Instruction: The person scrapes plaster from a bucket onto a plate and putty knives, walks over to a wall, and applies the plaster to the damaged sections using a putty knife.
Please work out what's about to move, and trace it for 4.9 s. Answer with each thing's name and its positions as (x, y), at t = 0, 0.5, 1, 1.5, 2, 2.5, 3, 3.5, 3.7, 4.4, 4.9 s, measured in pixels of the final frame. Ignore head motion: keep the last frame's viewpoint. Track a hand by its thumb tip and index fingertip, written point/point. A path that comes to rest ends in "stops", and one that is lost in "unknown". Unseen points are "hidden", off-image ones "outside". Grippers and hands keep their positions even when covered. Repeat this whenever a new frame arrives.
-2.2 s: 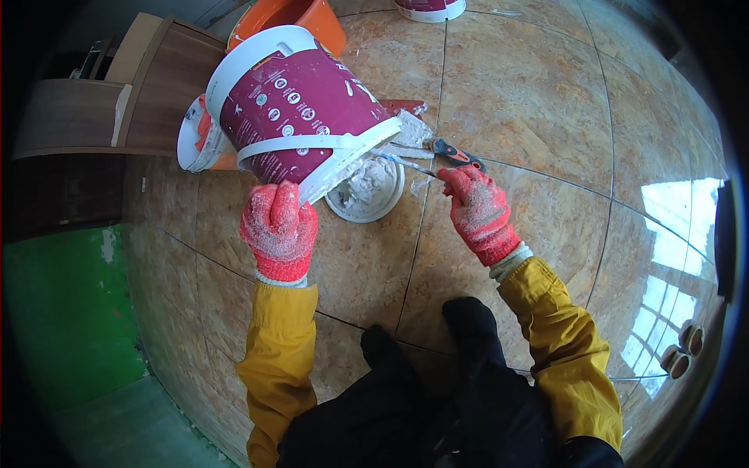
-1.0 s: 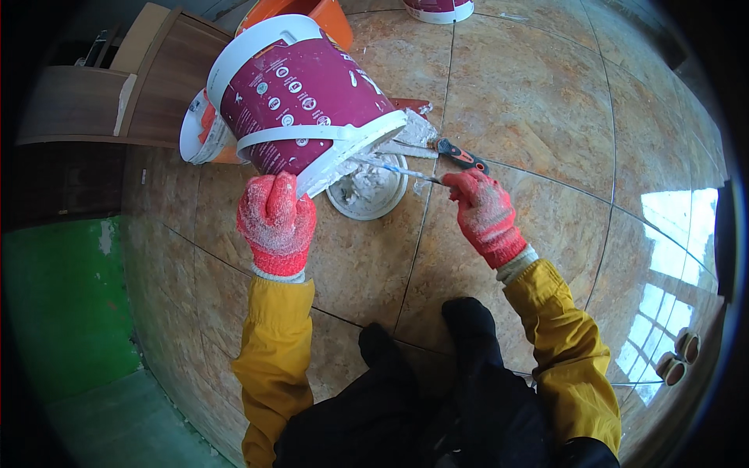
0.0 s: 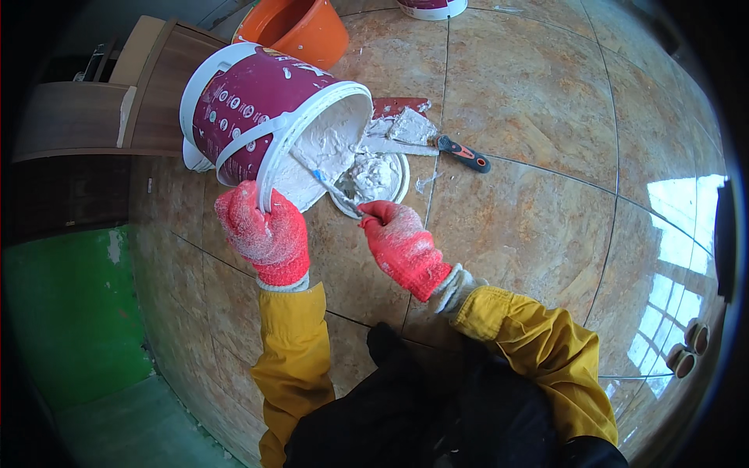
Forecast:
open purple plaster bucket: (275, 123) (272, 122) (271, 124) (270, 128) (277, 121) (262, 120) (236, 111) (242, 113) (234, 121) (229, 136) (226, 137)
thin metal mixing rod: (332, 188) (356, 152) (382, 136) (385, 164) (364, 138) (375, 143) (396, 137) (410, 131) (411, 125) (396, 116) (390, 119)
left hand: (263, 185)/(256, 183) (259, 188)/(253, 188) (263, 190)/(261, 193) (260, 190)/(258, 194) (272, 191)/(262, 193) (271, 199)/(258, 188) (267, 182)/(251, 176) (285, 177)/(271, 168) (288, 187)/(275, 175) (292, 199)/(276, 184) (285, 198)/(270, 189)
right hand: (367, 221)/(361, 212) (406, 197)/(393, 175) (427, 180)/(411, 160) (441, 203)/(425, 186) (420, 157)/(403, 145) (436, 156)/(412, 145) (466, 146)/(436, 133) (483, 142)/(449, 132) (482, 131)/(449, 125) (459, 113)/(430, 114) (442, 118)/(415, 117)

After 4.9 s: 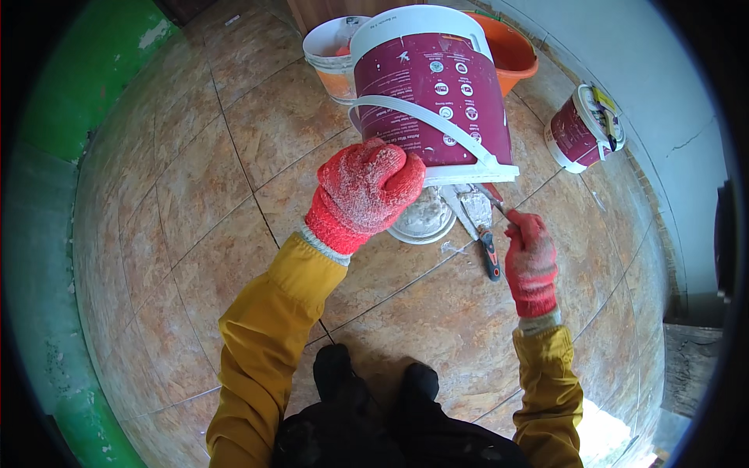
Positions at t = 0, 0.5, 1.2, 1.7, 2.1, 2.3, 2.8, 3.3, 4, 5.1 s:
open purple plaster bucket: (431, 97) (433, 95) (435, 104) (446, 110) (436, 102) (436, 101) (435, 102) (420, 98) (415, 103) (432, 105)
thin metal mixing rod: (495, 201) (497, 202) (488, 233) (490, 222) (482, 223) (470, 224) (473, 232) (500, 236) (465, 213) (489, 199)
left hand: (408, 179)/(419, 167) (406, 180)/(417, 165) (407, 184)/(417, 175) (410, 185)/(421, 179) (395, 180)/(410, 164) (394, 178)/(409, 161) (390, 178)/(401, 155) (371, 150)/(373, 136) (363, 143)/(361, 128) (390, 165)/(399, 146)
right hand: (521, 234)/(511, 219) (524, 238)/(513, 221) (511, 274)/(507, 262) (514, 254)/(509, 241) (515, 259)/(508, 247) (513, 263)/(505, 251) (513, 278)/(506, 262) (545, 279)/(538, 266) (510, 271)/(503, 255) (542, 235)/(535, 221)

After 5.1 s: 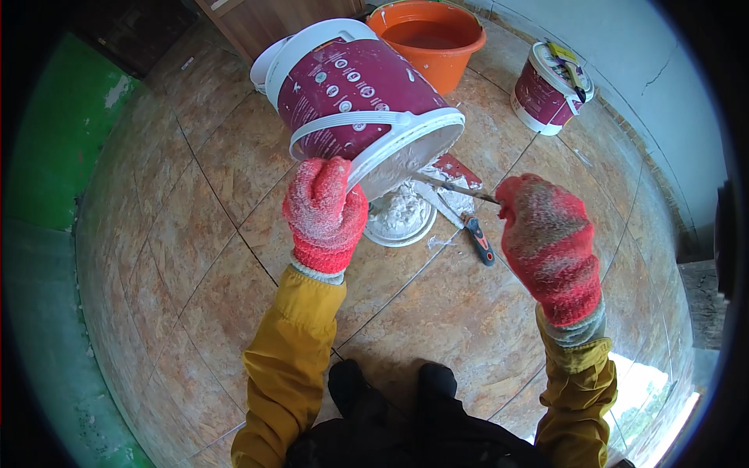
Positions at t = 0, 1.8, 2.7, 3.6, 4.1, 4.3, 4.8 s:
open purple plaster bucket: (363, 108) (295, 156) (308, 142) stops
thin metal mixing rod: (454, 187) (442, 226) (330, 118) hidden hidden hidden (382, 73)
closed purple Avitex paint bucket: (551, 89) (551, 89) (551, 89) (543, 95) (527, 87) stops
left hand: (344, 178)/(342, 158) (263, 187)/(253, 182) (265, 161)/(277, 171) (365, 218)/(362, 226) (388, 217)/(386, 226) (366, 243)/(366, 254) (283, 162)/(288, 164)
right hand: (519, 211)/(508, 198) (491, 268)/(485, 256) (364, 117)/(369, 113) (579, 96)/(575, 103) (508, 109)/(505, 105) (476, 84)/(473, 80) (442, 51)/(435, 56)

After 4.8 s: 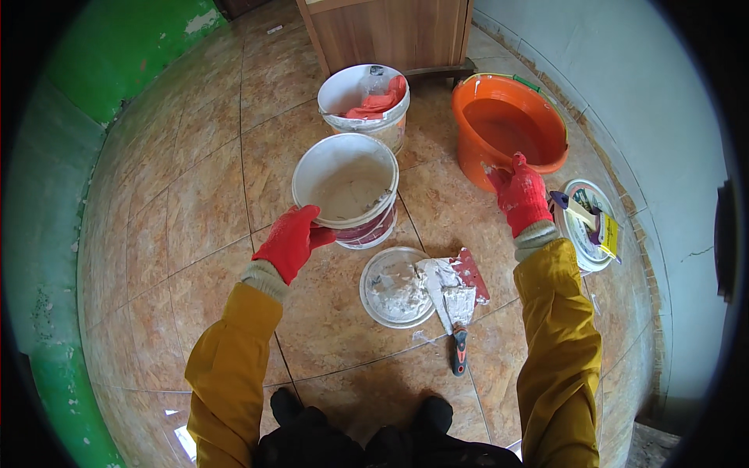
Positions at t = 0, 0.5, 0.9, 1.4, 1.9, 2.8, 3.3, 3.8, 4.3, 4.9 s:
open purple plaster bucket: (346, 191) (395, 170) (411, 162) stops
wide red scraper: (453, 281) (453, 281) (453, 281) (453, 281) (453, 281) (462, 277) (414, 270) (387, 285) (380, 269) (350, 271)
putty knife with black and orange handle: (459, 329) (459, 329) (459, 329) (459, 329) (467, 329) (479, 345) (462, 340) (432, 333) (437, 337) (440, 138)
left hand: (315, 208)/(319, 206) (361, 177)/(367, 178) (374, 165)/(380, 168) (364, 240)/(362, 236) (450, 257)/(449, 247) (469, 251)/(458, 244) (379, 256)/(379, 255) (340, 279)/(344, 280) (333, 270)/(336, 268) (313, 286)/(315, 282)
right hand: (518, 155)/(509, 153) (515, 149)/(507, 151) (495, 146)/(492, 151) (460, 332)/(478, 317) (459, 359)/(471, 349) (468, 376)/(478, 358) (452, 368)/(461, 344) (441, 348)/(435, 332) (442, 358)/(440, 339) (455, 134)/(452, 126)

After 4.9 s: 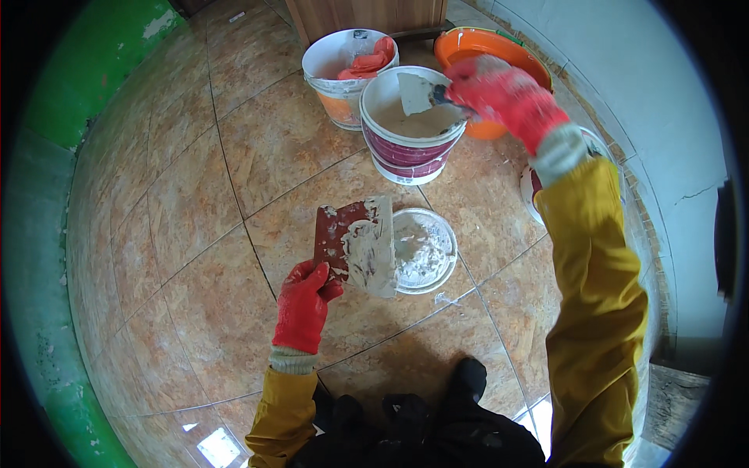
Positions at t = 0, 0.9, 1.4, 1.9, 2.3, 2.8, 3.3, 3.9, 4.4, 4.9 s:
round white lid used as plaster plate: (415, 250) (415, 250) (415, 250) (412, 257) (371, 267) (47, 167) hidden hidden hidden hidden
wide red scraper: (357, 245) (434, 284) (452, 254) (458, 251) (419, 253) (111, 90) hidden hidden hidden hidden
putty knife with black and orange handle: (435, 94) (427, 124) (427, 124) (427, 124) (427, 124) (427, 124) (427, 124) hidden hidden hidden
left hand: (323, 266)/(323, 262) (394, 262)/(394, 254) (363, 249)/(371, 261) (377, 250)/(390, 258) (344, 268)/(351, 268) (78, 233)/(91, 225) unknown
right hand: (454, 87)/(449, 80) (436, 259)/(418, 233) (471, 239)/(465, 237) (474, 245)/(470, 247) (434, 237)/(436, 240) (105, 59)/(100, 67) unknown

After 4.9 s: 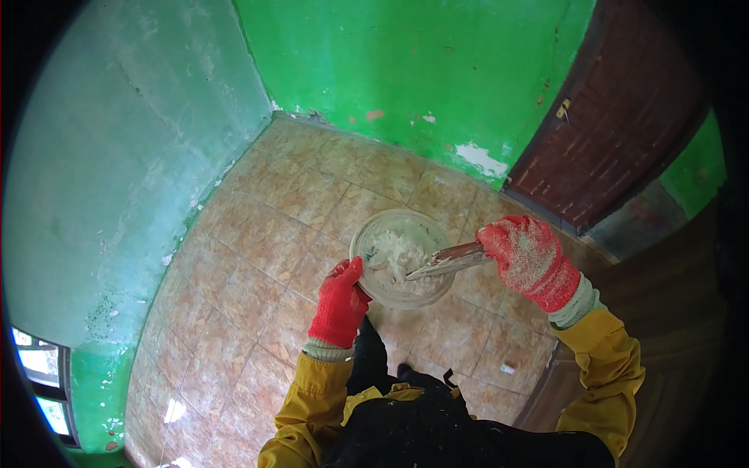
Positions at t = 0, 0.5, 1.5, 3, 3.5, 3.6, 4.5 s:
round white lid used as plaster plate: (403, 259) (328, 56) (358, 34) (386, 137) (392, 138) (393, 138) (406, 142)
wide red scraper: (449, 260) (387, 104) (384, 88) (407, 162) (423, 168) (428, 169) (414, 164)
left hand: (355, 261)/(367, 258) (326, 134)/(332, 135) (345, 88)/(348, 88) (380, 155)/(384, 154) (388, 152)/(393, 154) (389, 151)/(394, 153) (400, 160)/(402, 161)
right hand: (498, 249)/(485, 236) (412, 89)/(406, 86) (396, 85)/(398, 89) (409, 171)/(410, 170) (419, 179)/(423, 176) (422, 180)/(427, 177) (416, 170)/(420, 167)

